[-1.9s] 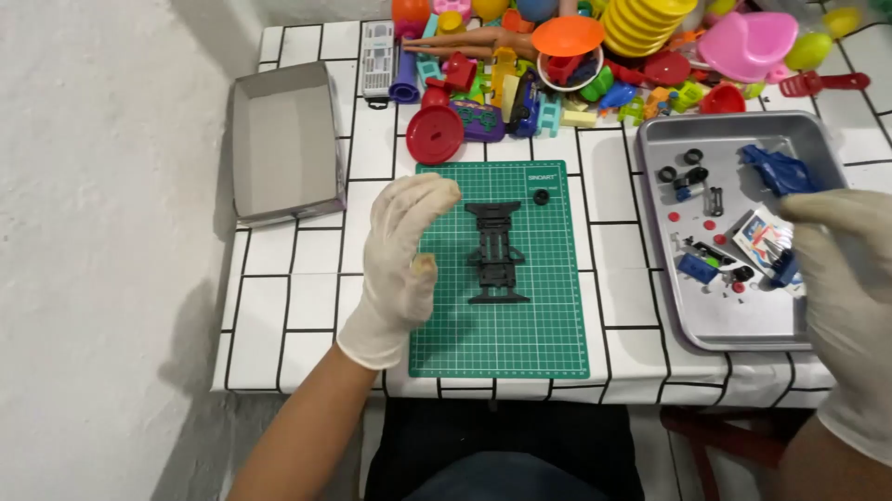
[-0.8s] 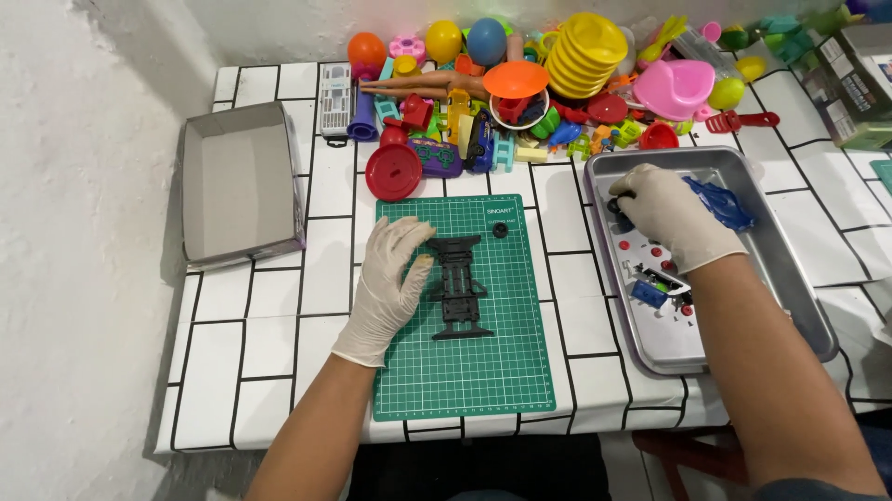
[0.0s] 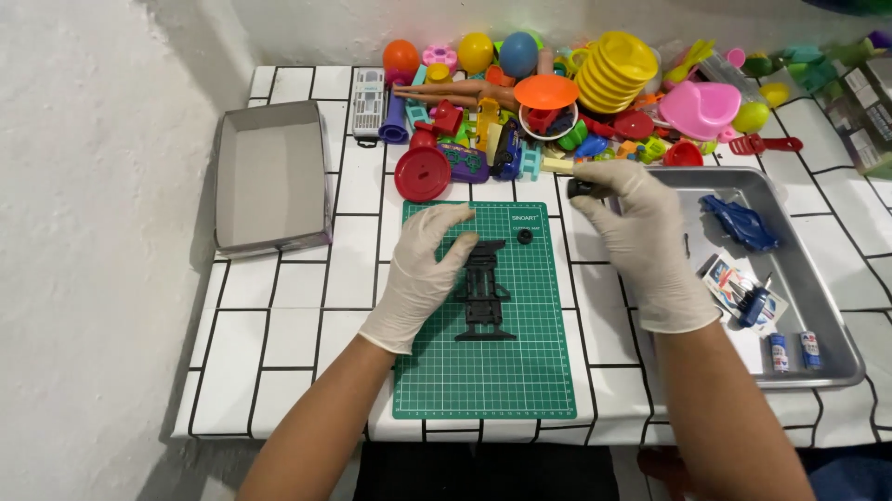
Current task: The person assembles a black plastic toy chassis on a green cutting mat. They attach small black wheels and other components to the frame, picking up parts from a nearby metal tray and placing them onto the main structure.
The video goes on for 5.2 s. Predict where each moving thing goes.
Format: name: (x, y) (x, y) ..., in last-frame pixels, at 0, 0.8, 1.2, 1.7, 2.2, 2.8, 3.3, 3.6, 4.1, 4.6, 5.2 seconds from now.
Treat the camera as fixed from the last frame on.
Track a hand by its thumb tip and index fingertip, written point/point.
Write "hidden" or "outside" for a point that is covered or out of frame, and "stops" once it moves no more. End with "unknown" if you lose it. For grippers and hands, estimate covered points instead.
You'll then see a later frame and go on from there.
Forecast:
small black wheel: (577, 188) (487, 215) (489, 219) (489, 220) (489, 223) (496, 225) (496, 230) (493, 228) (482, 222) (488, 227) (529, 218)
left hand: (479, 236)/(473, 211) (479, 220)/(477, 204) (485, 225)/(482, 205) (484, 227)/(483, 206) (484, 229)/(484, 207) (501, 239)/(491, 210) (499, 243)/(490, 214) (485, 232)/(488, 212) (471, 220)/(478, 208) (480, 227)/(489, 216) (463, 221)/(469, 190)
right hand: (565, 199)/(573, 167) (490, 225)/(493, 204) (489, 230)/(497, 211) (486, 230)/(493, 215) (487, 232)/(496, 205) (495, 230)/(499, 211) (495, 230)/(497, 221) (492, 231)/(493, 221) (488, 235)/(490, 206) (492, 232)/(489, 216) (532, 225)/(529, 206)

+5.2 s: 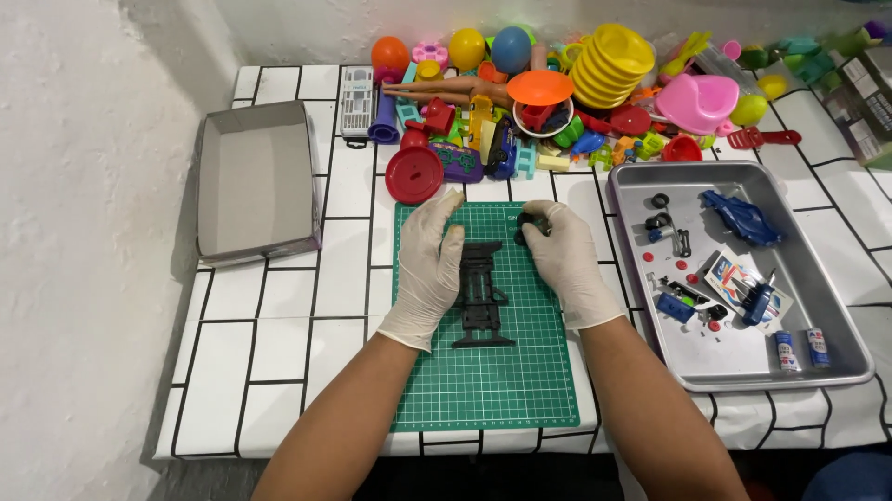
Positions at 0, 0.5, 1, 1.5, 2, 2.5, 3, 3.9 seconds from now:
small black wheel: (525, 220) (510, 227) (505, 228) (505, 230) (506, 230) (507, 230) (507, 230) hidden
small black wheel: (662, 220) (662, 220) (662, 220) (662, 220) (662, 220) (654, 218) (658, 211) (488, 217)
left hand: (457, 225)/(462, 192) (452, 228)/(454, 191) (451, 226)/(454, 193) (458, 227)/(467, 204) (550, 237)/(552, 233) (644, 249)/(647, 244) (636, 226)/(643, 210) (470, 229)/(464, 205)
right hand: (528, 227)/(525, 207) (511, 235)/(509, 212) (509, 248)/(504, 218) (510, 250)/(502, 222) (678, 211)/(675, 200) (648, 229)/(645, 216) (653, 214)/(649, 200) (489, 220)/(486, 201)

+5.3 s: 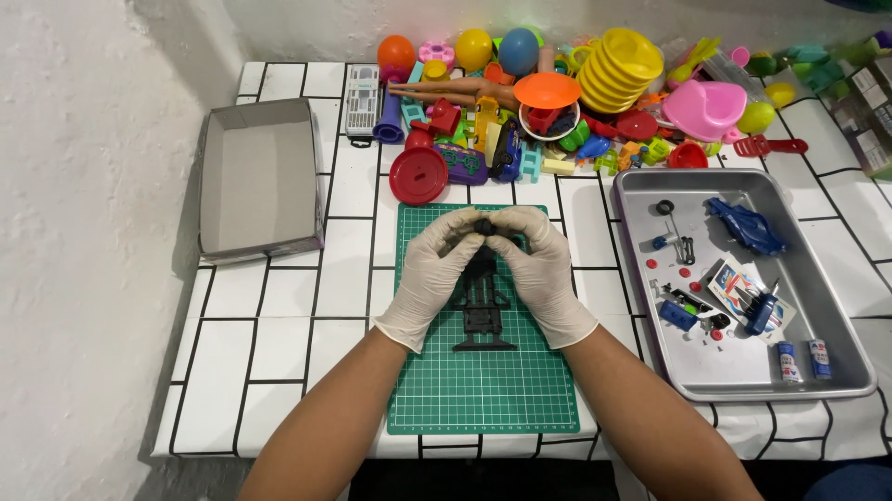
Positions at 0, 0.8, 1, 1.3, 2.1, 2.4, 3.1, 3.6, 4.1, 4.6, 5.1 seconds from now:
small black wheel: (484, 227) (483, 229) (484, 228) (482, 227) (484, 231) (484, 230) (485, 232) (485, 234) (518, 208) (521, 227) (523, 228)
left hand: (481, 234)/(478, 211) (479, 233)/(482, 213) (485, 236)/(481, 212) (474, 233)/(473, 212) (480, 235)/(481, 217) (479, 235)/(479, 220) (478, 234)/(481, 220) (478, 231)/(480, 219) (471, 228)/(470, 210) (462, 225)/(459, 208) (465, 226)/(465, 211)
right hand: (484, 237)/(494, 216) (481, 238)/(490, 220) (475, 242)/(490, 214) (477, 242)/(489, 206) (483, 239)/(488, 226) (482, 239)/(487, 229) (485, 238)/(489, 229) (479, 246)/(486, 215) (512, 220)/(517, 197) (527, 236)/(523, 217) (524, 233)/(520, 220)

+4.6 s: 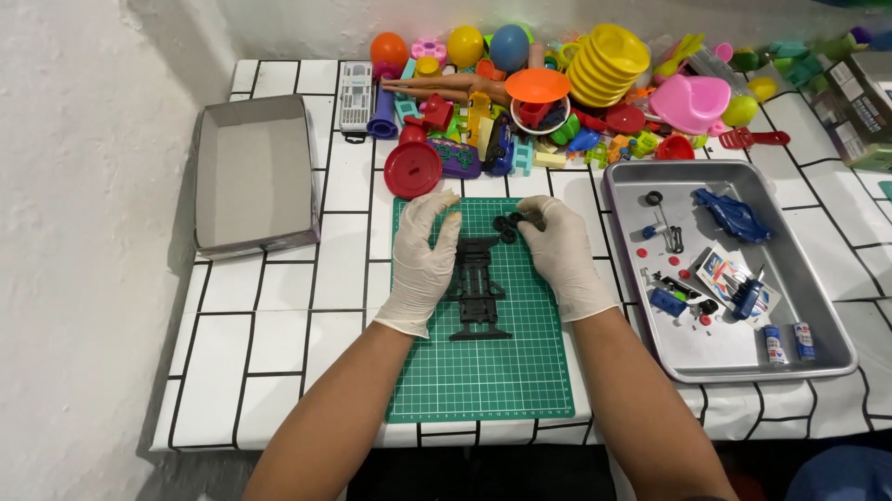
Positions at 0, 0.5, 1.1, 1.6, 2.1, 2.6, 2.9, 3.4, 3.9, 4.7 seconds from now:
small black wheel: (654, 198) (654, 198) (654, 198) (654, 198) (654, 198) (654, 198) (656, 199) (655, 196) (573, 200) (477, 214)
left hand: (458, 213)/(455, 197) (461, 214)/(461, 200) (469, 220)/(469, 208) (483, 239)/(482, 229) (590, 289)/(583, 289) (650, 296)/(651, 290) (651, 277)/(654, 268) (622, 239)/(621, 238) (540, 207)/(540, 199) (470, 206)/(469, 208)
right hand: (521, 227)/(517, 208) (519, 224)/(514, 211) (522, 216)/(518, 208) (633, 247)/(628, 256) (705, 304)/(706, 295) (702, 234)/(690, 215) (665, 202)/(656, 186) (660, 214)/(645, 201) (568, 219)/(565, 182) (478, 221)/(488, 210)

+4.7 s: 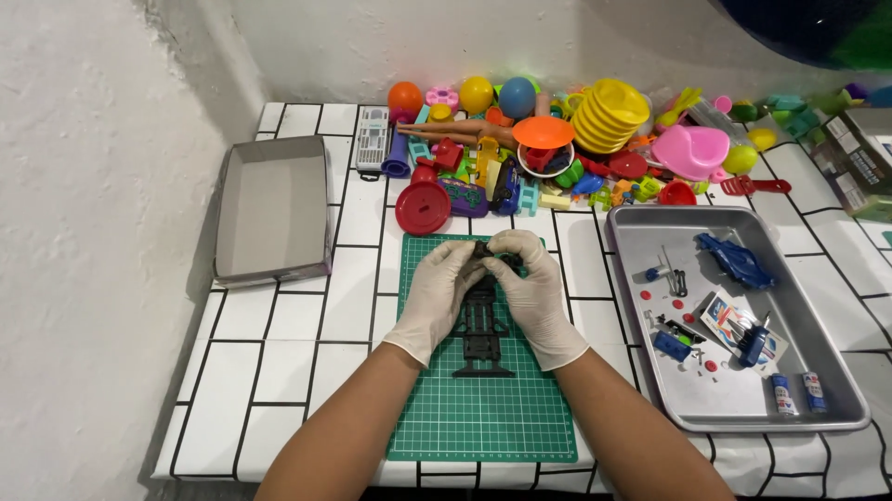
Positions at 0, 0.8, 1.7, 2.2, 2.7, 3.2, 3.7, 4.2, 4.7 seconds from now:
left hand: (475, 243)/(474, 244) (487, 250)/(480, 235) (497, 257)/(489, 234) (495, 259)/(489, 237) stops

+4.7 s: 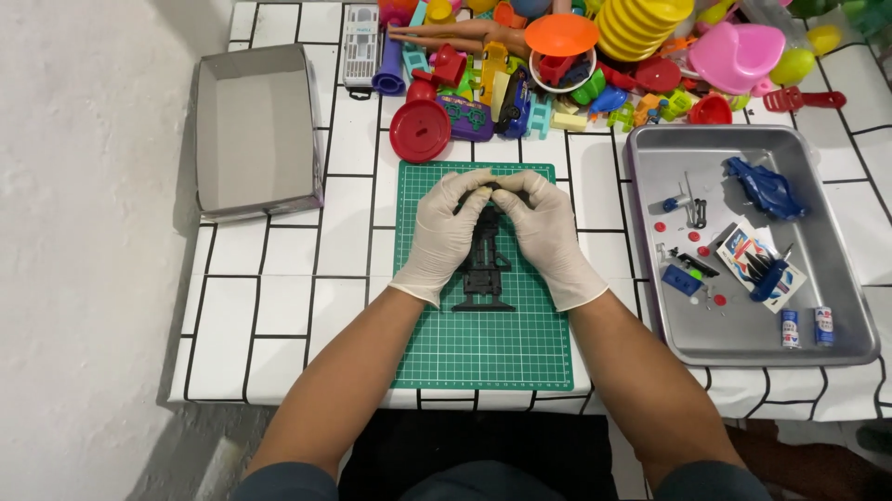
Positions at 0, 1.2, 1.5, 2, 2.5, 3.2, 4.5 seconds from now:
small black wheel: (491, 188) (494, 190) (490, 190) (495, 190) (558, 188) hidden (553, 219)
left hand: (491, 188)/(492, 174) (484, 180)/(486, 179) (482, 180)/(485, 181) (470, 175)/(478, 191) (414, 168)/(470, 138) (417, 216)/(438, 121) (493, 362)/(545, 270)
right hand: (495, 193)/(497, 183) (494, 196)/(495, 179) (483, 198)/(492, 188) (484, 201)/(500, 195) (547, 199)/(545, 181) (516, 191)/(563, 117) (519, 422)/(508, 399)

